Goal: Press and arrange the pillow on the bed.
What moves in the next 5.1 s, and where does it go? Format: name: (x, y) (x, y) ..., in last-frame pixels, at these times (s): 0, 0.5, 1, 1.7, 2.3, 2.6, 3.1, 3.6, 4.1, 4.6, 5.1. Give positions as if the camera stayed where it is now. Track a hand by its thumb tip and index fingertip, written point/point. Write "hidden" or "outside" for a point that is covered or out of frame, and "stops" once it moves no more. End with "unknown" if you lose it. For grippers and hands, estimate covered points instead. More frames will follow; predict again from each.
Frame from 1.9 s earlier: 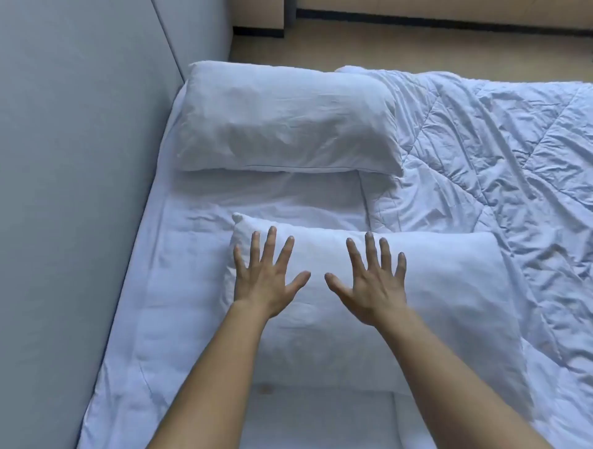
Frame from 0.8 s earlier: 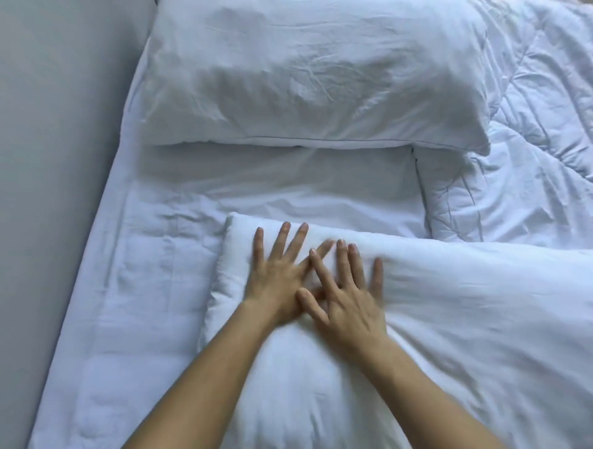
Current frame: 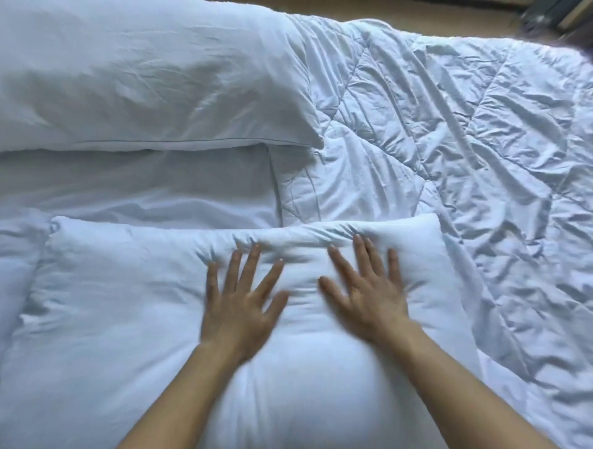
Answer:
white pillow: (246, 338) (277, 357) (284, 349) (280, 345) (272, 361) (282, 334) (291, 324) (241, 326) (232, 333) (236, 354) (267, 335)
left hand: (281, 295)/(276, 260) (287, 328)/(273, 283) (180, 377)/(162, 335) outside/(64, 432) (251, 347)/(239, 302) (243, 332)/(236, 295) (135, 256)/(114, 230) (202, 248)/(190, 224) (346, 311)/(338, 273) (371, 391)/(365, 336) (200, 241)/(190, 221)
right hand: (328, 278)/(337, 243) (266, 305)/(272, 259) (351, 352)/(370, 309) (362, 411)/(395, 370) (252, 343)/(268, 298) (250, 327)/(266, 291) (301, 249)/(327, 225) (374, 237)/(386, 226) (370, 312)/(384, 279) (436, 399)/(471, 366) (290, 238)/(302, 217)

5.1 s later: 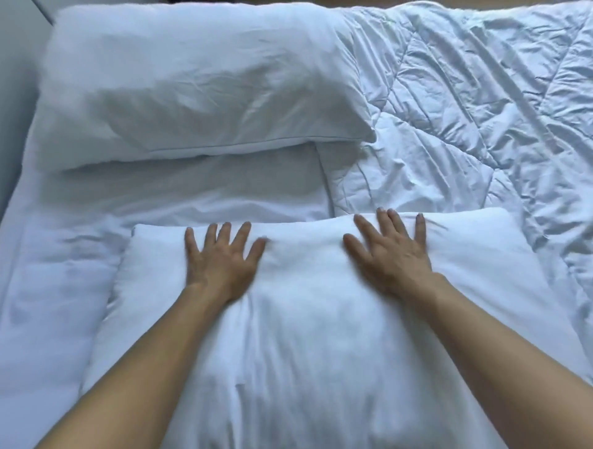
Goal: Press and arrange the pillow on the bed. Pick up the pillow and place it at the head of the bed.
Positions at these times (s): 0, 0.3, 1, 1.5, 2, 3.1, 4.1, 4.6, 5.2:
white pillow: (329, 338) (315, 325) outside hidden hidden hidden hidden hidden hidden
left hand: (258, 242)/(246, 223) (231, 225)/(222, 242) outside unknown
right hand: (350, 237)/(359, 215) (401, 211)/(412, 224) outside unknown

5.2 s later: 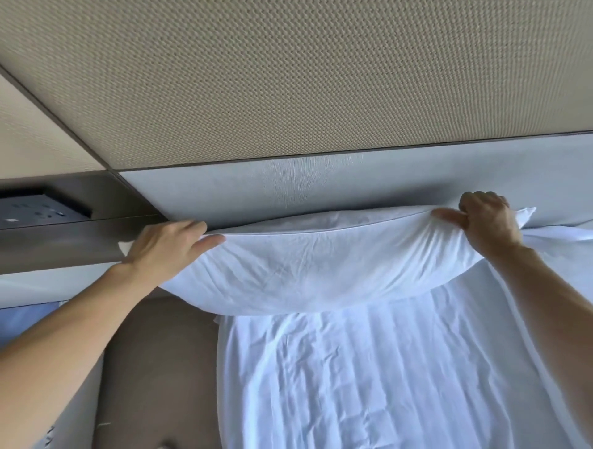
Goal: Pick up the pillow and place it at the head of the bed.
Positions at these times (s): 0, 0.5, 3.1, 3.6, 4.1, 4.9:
white pillow: (324, 259) (328, 266) (389, 247) (381, 228) (375, 234) (308, 274)
left hand: (220, 236)/(186, 241) (308, 246)/(310, 244) (424, 290)/(455, 280) (417, 271)/(445, 261) (427, 282)/(460, 275) (298, 279)/(331, 266)
right hand: (441, 205)/(474, 216) (427, 213)/(452, 215) (469, 304)/(479, 305) (438, 286)/(431, 286) (433, 289)/(441, 291) (296, 309)/(294, 304)

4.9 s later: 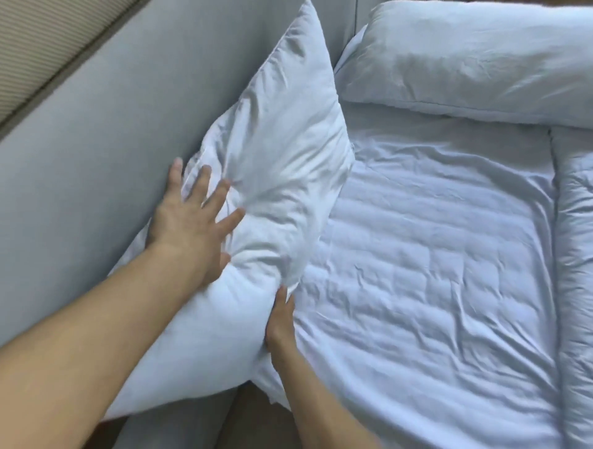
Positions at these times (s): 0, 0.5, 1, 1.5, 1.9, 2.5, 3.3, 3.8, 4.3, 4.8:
white pillow: (250, 241) (255, 231) (253, 222) (245, 237) (239, 237) (254, 234) (264, 240) (261, 222) stops
left hand: (240, 246)/(248, 201) (104, 326)/(88, 330) (70, 298)/(64, 307) (93, 328)/(70, 326) (20, 406)/(10, 427) (80, 342)/(46, 340) (157, 215)/(159, 213) (154, 242)/(131, 250) outside unknown
right hand: (284, 280)/(285, 286) (245, 393)/(241, 397) (222, 403)/(215, 394) (246, 427)/(242, 445) (199, 252)/(184, 219) (194, 168)/(192, 169) (285, 36)/(274, 47) (274, 92)/(273, 64) (293, 252)/(313, 101) unknown

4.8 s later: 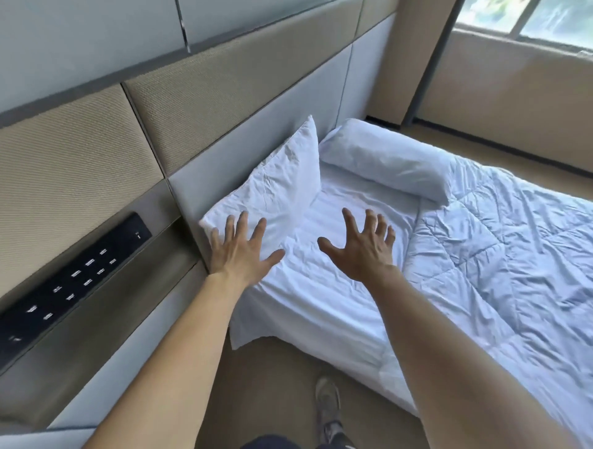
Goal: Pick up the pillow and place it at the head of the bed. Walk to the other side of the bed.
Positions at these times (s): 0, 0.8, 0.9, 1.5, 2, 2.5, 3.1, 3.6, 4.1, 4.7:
left hand: (282, 247)/(262, 217) outside/(485, 430) outside outside outside outside outside outside outside outside
right hand: (321, 239)/(348, 210) outside outside outside outside outside outside outside outside outside

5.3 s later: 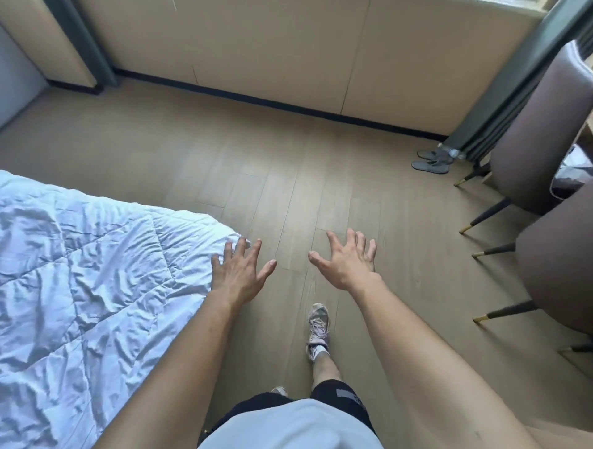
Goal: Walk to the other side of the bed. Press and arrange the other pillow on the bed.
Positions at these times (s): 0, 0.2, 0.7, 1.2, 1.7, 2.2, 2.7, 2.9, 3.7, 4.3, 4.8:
left hand: (273, 260)/(258, 240) (274, 211)/(256, 197) (243, 139)/(225, 136) (180, 87)/(163, 90) (117, 62)/(100, 68) (35, 38)/(17, 48) outside outside outside outside outside
right hand: (312, 252)/(330, 234) (308, 203)/(323, 190) (268, 125)/(276, 119) (195, 70)/(204, 67) (125, 45)/(130, 44) (39, 23)/(41, 26) outside outside outside outside outside

